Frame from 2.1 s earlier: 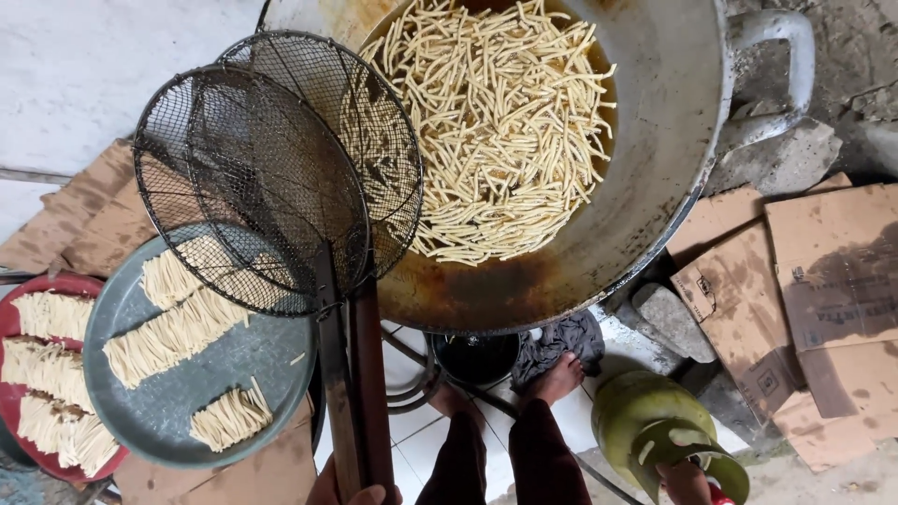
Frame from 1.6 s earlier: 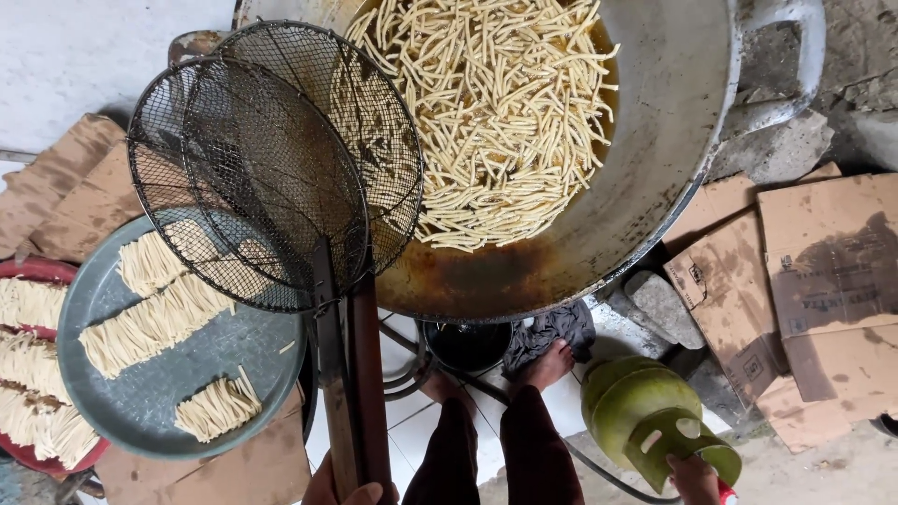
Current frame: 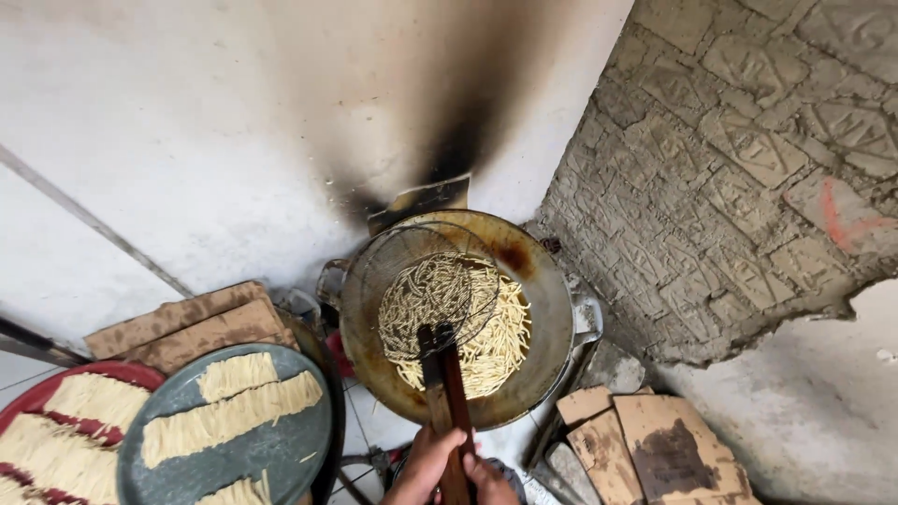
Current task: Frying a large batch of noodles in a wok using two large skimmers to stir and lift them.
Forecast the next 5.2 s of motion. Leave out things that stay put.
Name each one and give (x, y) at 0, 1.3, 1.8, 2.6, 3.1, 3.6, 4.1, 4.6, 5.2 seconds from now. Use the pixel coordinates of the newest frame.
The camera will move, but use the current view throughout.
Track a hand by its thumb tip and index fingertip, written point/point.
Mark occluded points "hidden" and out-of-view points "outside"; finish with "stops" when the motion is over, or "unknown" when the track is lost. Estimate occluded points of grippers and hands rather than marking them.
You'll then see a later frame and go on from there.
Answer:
wire skimmer with dark handle: (428, 348) (352, 369) (343, 376) (346, 369) (348, 367) (352, 356) (345, 350) (338, 345) (312, 345)
wire skimmer with reddish-brown handle: (448, 341) (548, 323) (521, 319) (532, 312) (538, 263) (509, 289) (544, 218) (488, 293) (479, 313)
batch of fried noodles: (460, 325) (460, 325) (458, 297) (458, 294) (457, 296) (452, 297) (458, 300) (447, 304) (452, 314)
left hand: (462, 432)/(464, 436) (372, 456)/(369, 450) (364, 462)/(363, 459) (371, 465)/(373, 475) (370, 472)/(371, 486) (374, 444)/(377, 451) (378, 436)/(386, 444) (375, 434)/(387, 444) (348, 420)/(359, 430)
right hand: (467, 453)/(457, 463) (568, 486)/(570, 456) (569, 435)/(567, 410) (578, 470)/(582, 436) (536, 372)/(543, 355) (545, 406)/(549, 383) (555, 302)/(556, 294) (487, 360)/(492, 367) (512, 440)/(516, 421)

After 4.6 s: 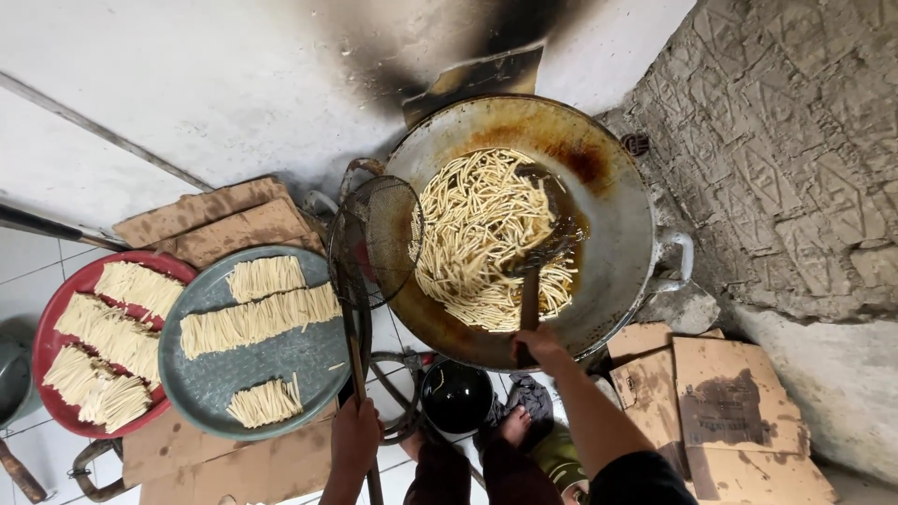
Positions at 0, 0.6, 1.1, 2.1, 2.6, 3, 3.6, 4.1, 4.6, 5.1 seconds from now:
wire skimmer with dark handle: (345, 295) (317, 287) (343, 284) (350, 289) (351, 285) (345, 287) (345, 293) (348, 290) (357, 263) (389, 254)
wire skimmer with reddish-brown handle: (535, 261) (515, 292) (514, 314) (555, 283) (535, 291) (584, 272) (580, 271) (535, 261) (607, 261) (564, 291)
batch of fried noodles: (488, 238) (479, 267) (502, 280) (507, 256) (496, 249) (498, 245) (501, 245) (495, 240) (502, 256) (497, 263)
left hand: (366, 401)/(377, 415) (342, 377)/(353, 388) (351, 369)/(357, 375) (356, 371)/(363, 377) (355, 373)/(359, 378) (352, 373)/(355, 383) (352, 375)/(358, 386) (352, 374)/(360, 390) (355, 382)/(360, 387) (374, 412)/(377, 410)
right hand: (511, 336)/(514, 346) (512, 445)/(522, 423) outside/(547, 479) (568, 465)/(581, 412) (541, 435)/(554, 396) (561, 424)/(583, 384) (534, 389)/(552, 354) (530, 415)/(544, 376) (575, 502)/(606, 440) (551, 475)/(573, 443)

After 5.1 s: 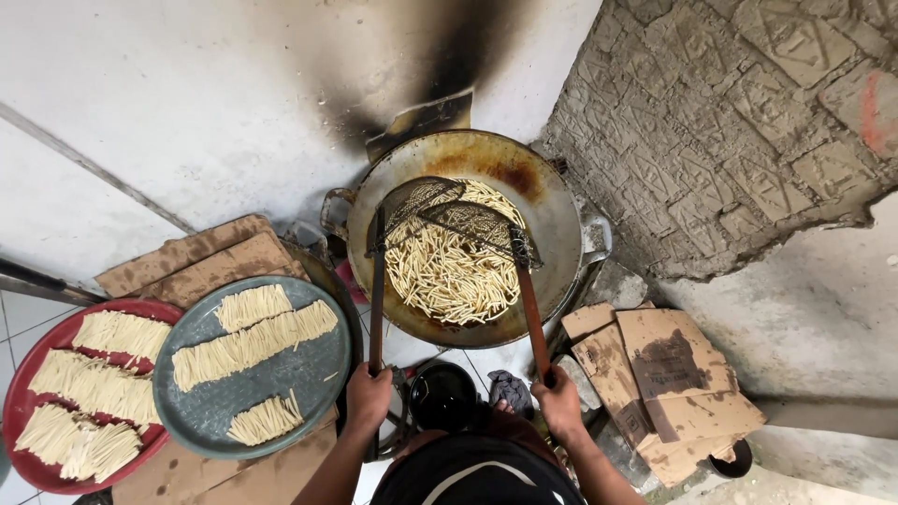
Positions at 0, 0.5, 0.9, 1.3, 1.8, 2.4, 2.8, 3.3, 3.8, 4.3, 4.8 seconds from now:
wire skimmer with dark handle: (380, 238) (366, 234) (381, 209) (402, 213) (367, 272) (357, 287) (350, 282) (353, 283) (348, 283) (353, 289) (341, 291)
wire skimmer with reddish-brown handle: (518, 247) (519, 257) (537, 254) (526, 273) (551, 290) (587, 302) (573, 300) stops
left hand: (383, 368)/(384, 371) (368, 380)/(366, 380) (375, 377)/(374, 372) (390, 379)/(389, 369) (376, 399)/(374, 405) (363, 398)/(365, 406) (360, 392)/(359, 398) (360, 391)/(362, 397) (365, 388)/(361, 396) (359, 395)/(360, 401) (353, 394)/(360, 422)
right hand: (533, 386)/(545, 364) (531, 389)/(536, 378) (549, 398)/(560, 392) (554, 417)/(562, 412) (572, 433)/(568, 421) (577, 435)/(570, 421) (572, 430)/(567, 421) (575, 430)/(569, 420) (577, 432)/(571, 424) (575, 431)/(573, 433) (576, 434)/(579, 447)

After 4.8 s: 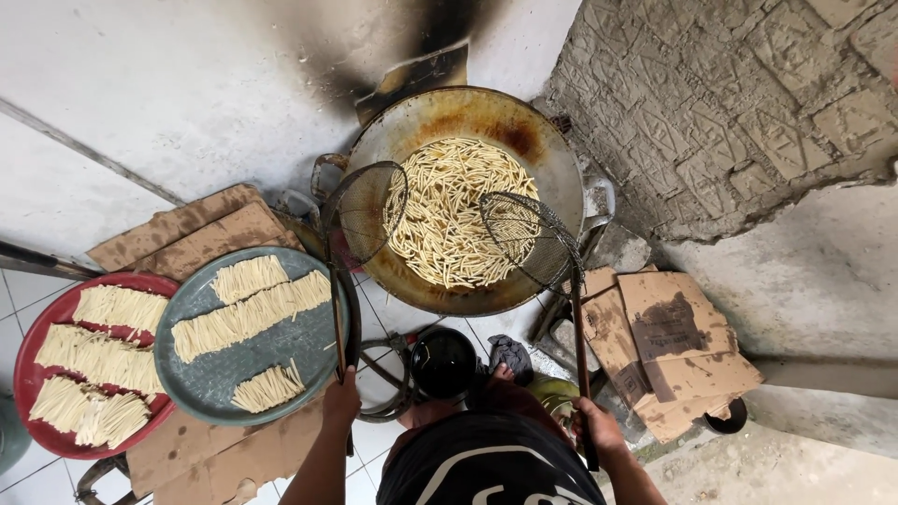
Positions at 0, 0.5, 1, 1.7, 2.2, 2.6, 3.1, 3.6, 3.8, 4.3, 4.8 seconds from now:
wire skimmer with dark handle: (334, 262) (328, 264) (337, 265) (342, 260) (341, 261) (343, 262) (342, 262) (328, 252) (322, 255) (319, 269) (308, 268)
wire skimmer with reddish-brown handle: (572, 264) (561, 276) (564, 269) (572, 262) (569, 264) (568, 264) (545, 257) (495, 245) (501, 215) (538, 209) (494, 243)
left hand: (351, 365)/(360, 391) (348, 364)/(354, 385) (351, 367)/(355, 391) (351, 367)/(352, 390) (351, 367)/(353, 389) (352, 367)/(353, 390) (351, 364)/(351, 388) (349, 373)/(356, 387) (344, 382)/(351, 401) (338, 389)/(345, 405) (331, 383)/(338, 400)
right hand: (574, 399)/(576, 411) (575, 404)/(572, 408) (573, 401)/(567, 403) (574, 397)/(573, 411) (574, 398)/(567, 400) (573, 398)/(568, 400) (562, 371)/(567, 362) (523, 333)/(531, 326) (525, 318)/(533, 306) (528, 295)/(534, 298) (507, 350)/(526, 335)

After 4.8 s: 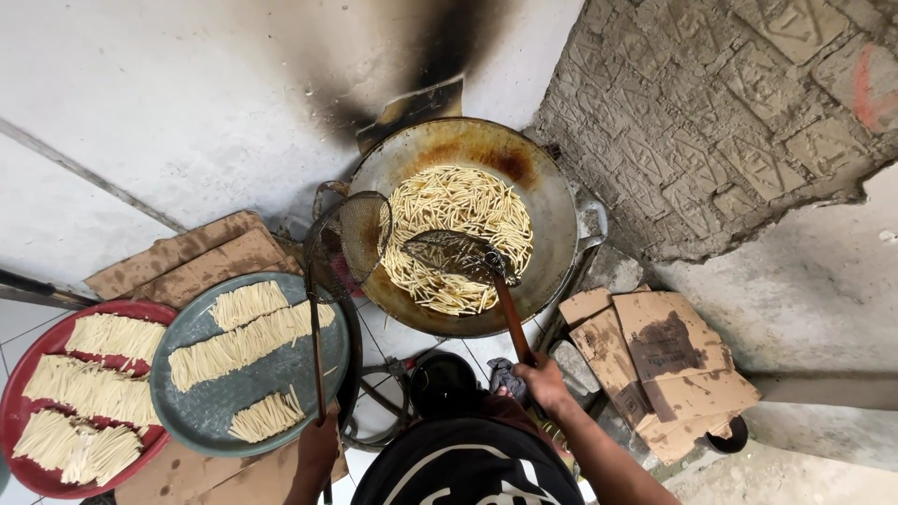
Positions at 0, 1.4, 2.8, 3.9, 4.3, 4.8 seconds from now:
wire skimmer with dark handle: (312, 292) (304, 291) (308, 290) (310, 293) (314, 290) (288, 280)
wire skimmer with reddish-brown handle: (494, 264) (542, 215) (550, 225) (545, 219) (497, 269) (455, 257)
left hand: (333, 407)/(340, 426) (332, 408)/(339, 428) (341, 407)/(343, 424) (343, 405)/(349, 424) (339, 412)/(346, 433) (319, 421)/(325, 437)
right hand: (510, 368)/(528, 353) (538, 311)/(550, 301) (561, 361)/(568, 346) (561, 368)/(575, 351) (512, 377)/(520, 373) (451, 316)/(453, 323)

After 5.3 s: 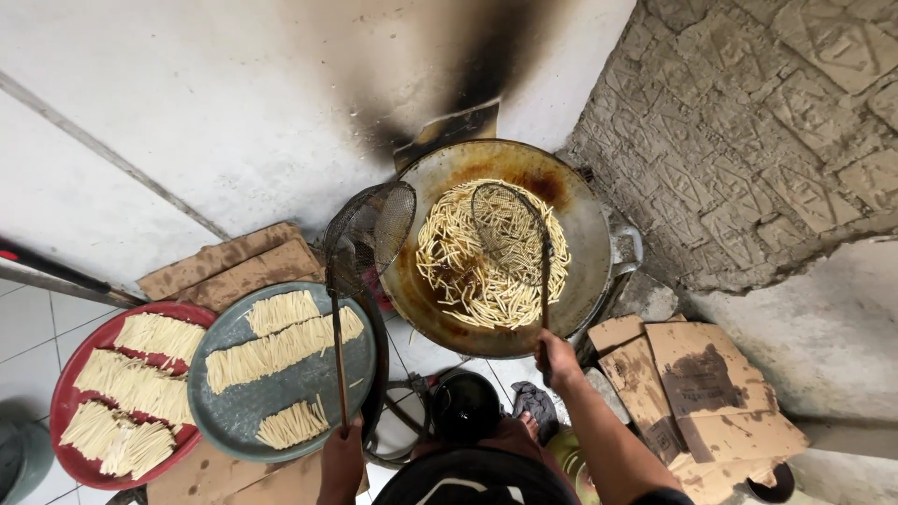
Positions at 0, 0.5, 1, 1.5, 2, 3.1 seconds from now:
wire skimmer with dark handle: (334, 292) (355, 292) (366, 296) (369, 295) (369, 295) (367, 270)
wire skimmer with reddish-brown handle: (544, 245) (632, 206) (600, 259) (602, 266) (616, 263) (602, 230)
left hand: (358, 418)/(361, 435) (372, 407)/(374, 423) (382, 402)/(382, 419) (382, 399)/(384, 416) (377, 398)/(374, 412) (387, 420)/(384, 427)
right hand: (539, 334)/(537, 342) (608, 384)/(626, 360) (594, 411)/(606, 393) (604, 431)/(625, 411) (613, 439)/(634, 415) (583, 323)/(588, 319)

